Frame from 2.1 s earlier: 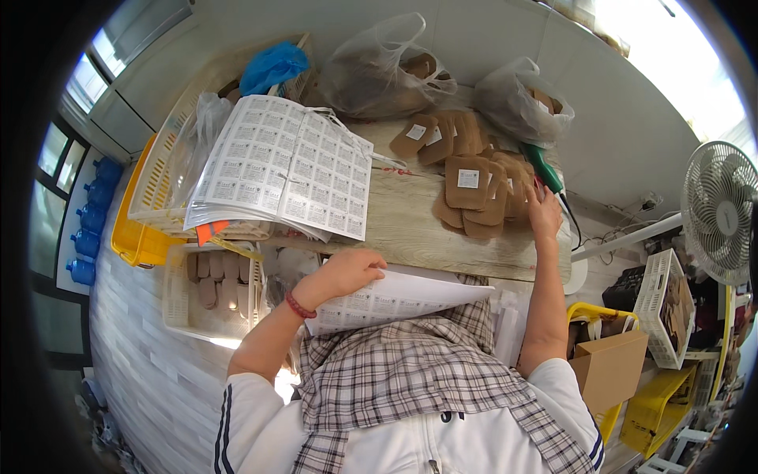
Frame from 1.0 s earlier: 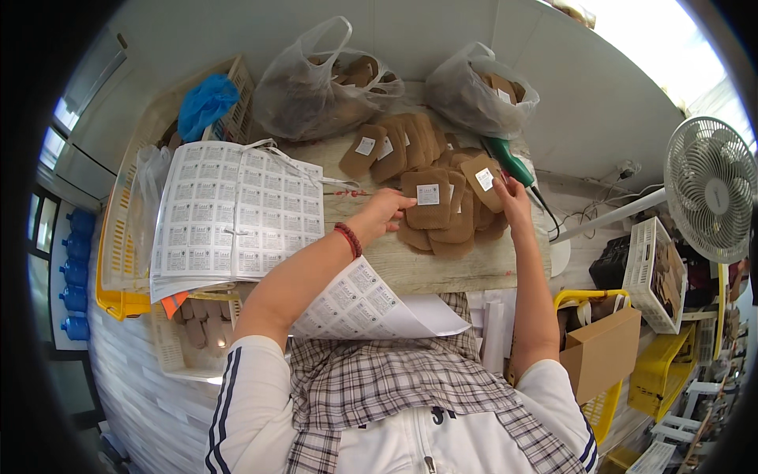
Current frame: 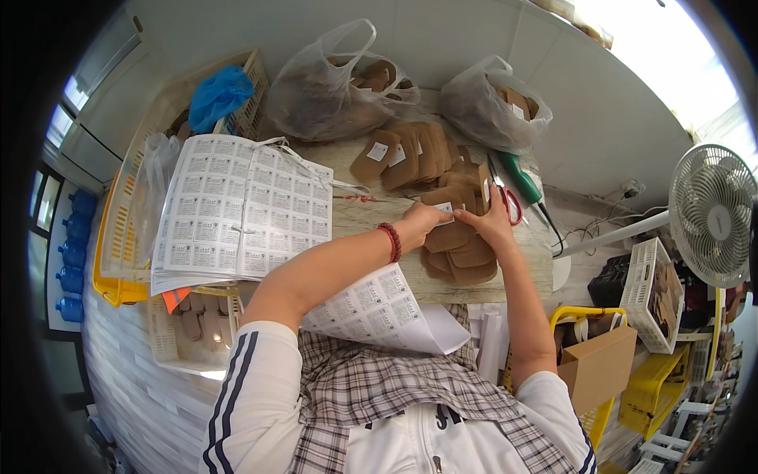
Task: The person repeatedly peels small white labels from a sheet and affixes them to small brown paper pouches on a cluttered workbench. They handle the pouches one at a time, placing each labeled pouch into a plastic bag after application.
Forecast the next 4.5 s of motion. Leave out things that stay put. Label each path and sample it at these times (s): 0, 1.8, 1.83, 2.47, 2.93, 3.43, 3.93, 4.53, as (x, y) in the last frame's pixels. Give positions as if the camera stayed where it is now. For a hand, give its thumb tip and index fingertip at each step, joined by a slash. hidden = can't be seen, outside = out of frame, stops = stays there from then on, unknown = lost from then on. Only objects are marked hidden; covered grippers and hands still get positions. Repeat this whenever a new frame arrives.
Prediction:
stack of brown pouches: (457, 232) (365, 69) (365, 71) (349, 86) (349, 86) (349, 86) hidden hidden
stack of brown pouches: (417, 154) (417, 154) (417, 154) (417, 154) (418, 157) (454, 109) (345, 90) (339, 97)
large translucent plastic bag: (338, 92) (350, 106) (349, 107) (357, 96) (354, 94) (353, 94) (342, 105) (333, 112)
left hand: (448, 213)/(447, 213) (336, 50)/(353, 31) (334, 50)/(351, 31) (317, 32)/(323, 19) (318, 37)/(328, 24) (328, 36)/(333, 25) (337, 24)/(341, 19) (349, 10)/(365, 8)
right hand: (457, 217)/(494, 186) (363, 54)/(360, 59) (363, 51)/(363, 57) (415, 93)/(459, 78) (414, 159)/(454, 128) (466, 105)/(475, 93) (321, 72)/(322, 61) (306, 77)/(304, 65)

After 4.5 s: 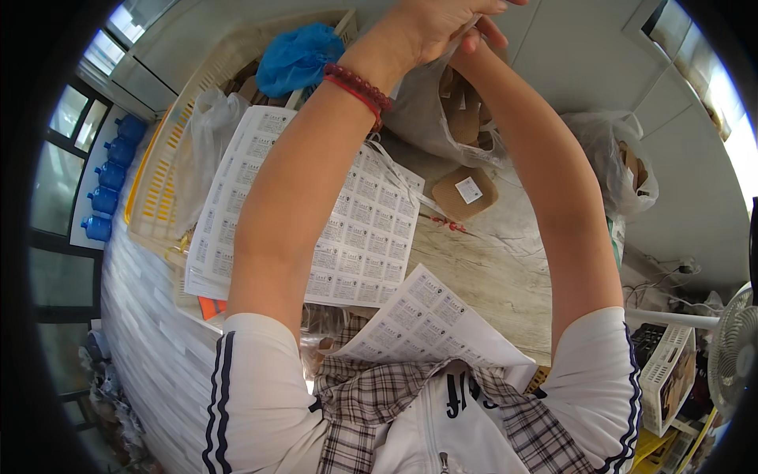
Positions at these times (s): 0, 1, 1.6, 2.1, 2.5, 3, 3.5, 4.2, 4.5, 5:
white label sheet: (432, 326) (432, 326) (432, 326) (432, 326) (432, 326) (432, 326) (420, 379) (407, 377) (411, 372) (436, 365)
stack of brown pouches: (462, 109) (489, 120) (489, 120) (489, 120) (489, 120) hidden hidden hidden hidden hidden
brown pouch: (464, 192) (464, 192) (464, 192) (472, 207) (501, 96) (473, 137) stops
large translucent plastic bag: (441, 116) (453, 110) (446, 134) stops
brown pouch: hidden (533, 158) (536, 205) (521, 254) (518, 265) (516, 272) (514, 294) stops
small white label: hidden hidden hidden hidden hidden hidden hidden hidden (409, 372) (531, 294)
left hand: (501, 1)/(518, 4) (421, 2)/outside (461, 178)/(457, 177) (448, 200)/(453, 192) (470, 111)/(475, 115) (469, 161)/(463, 149) (366, 390)/(378, 367) (379, 361)/(386, 354) (383, 357)/(390, 355) (423, 326)/(446, 309)
right hand: (412, 60)/(411, 45) (526, 173)/(536, 156) (544, 214)/(537, 208) (532, 265)/(542, 269) (532, 275)/(541, 278) (533, 281)/(540, 277) (466, 378)/(474, 360) (426, 376)/(424, 375) (422, 374)/(427, 378) (546, 290)/(546, 291)

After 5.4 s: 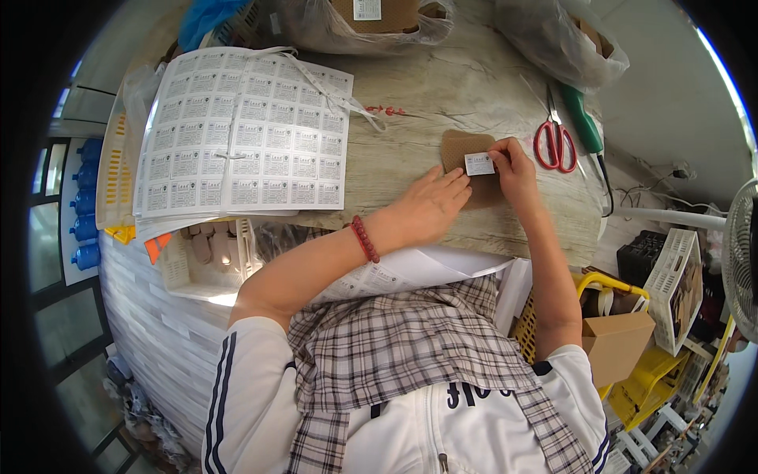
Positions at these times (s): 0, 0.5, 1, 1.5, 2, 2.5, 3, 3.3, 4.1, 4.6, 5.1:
white label sheet: (403, 270) (403, 270) (403, 270) (403, 270) (403, 270) (403, 270) (396, 271) (384, 275) (371, 283) (388, 280) (377, 280)
brown pouch: (470, 167) (470, 168) (470, 169) (471, 168) (467, 164) (474, 169) (485, 163) (481, 155) (416, 169) stops
small white label: (478, 164) (475, 165) (474, 166) (475, 163) (472, 165) (477, 165) (488, 158) (485, 146) (416, 166) stops
left hand: (446, 210)/(468, 188) (446, 214)/(467, 190) (445, 212)/(467, 191) (447, 211)/(465, 189) (445, 215)/(465, 192) (395, 222)/(411, 200) (352, 297)/(361, 288) (336, 274)/(353, 257) (330, 239)/(349, 248) (333, 236)/(344, 266) (352, 259)/(347, 266)
right hand: (491, 152)/(494, 151) (488, 151)/(491, 150) (486, 151)/(489, 152) (487, 153)/(488, 152) (483, 156)/(490, 148) (496, 154)/(501, 154) (509, 152)/(513, 151) (517, 142)/(518, 142) (366, 274)/(359, 271) (375, 275)/(374, 275) (363, 281)/(365, 282)

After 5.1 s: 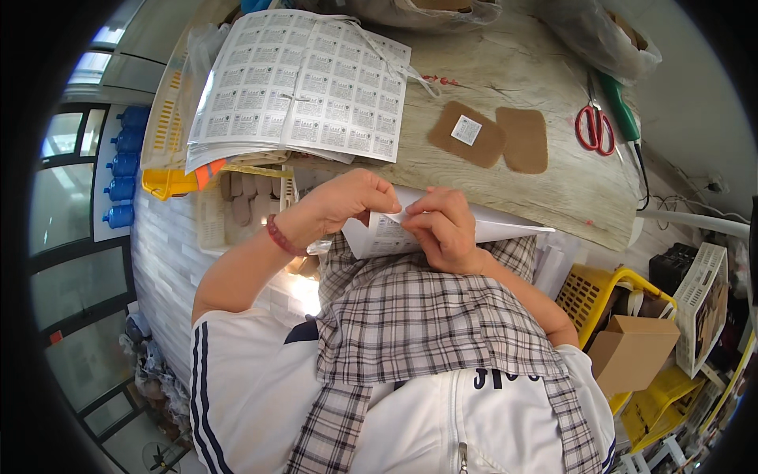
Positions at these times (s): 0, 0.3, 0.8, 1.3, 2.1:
white label sheet: (420, 230) (428, 226) (451, 230) stops
small white label: (398, 217) (466, 200) (528, 138) stops
left hand: (399, 205)/(393, 212) (379, 192)/(381, 188) (497, 174)/(515, 160) (499, 174)/(515, 160) (498, 174)/(505, 168)
right hand: (408, 226)/(410, 225) (485, 190)/(487, 188) (537, 130)/(537, 129) stops

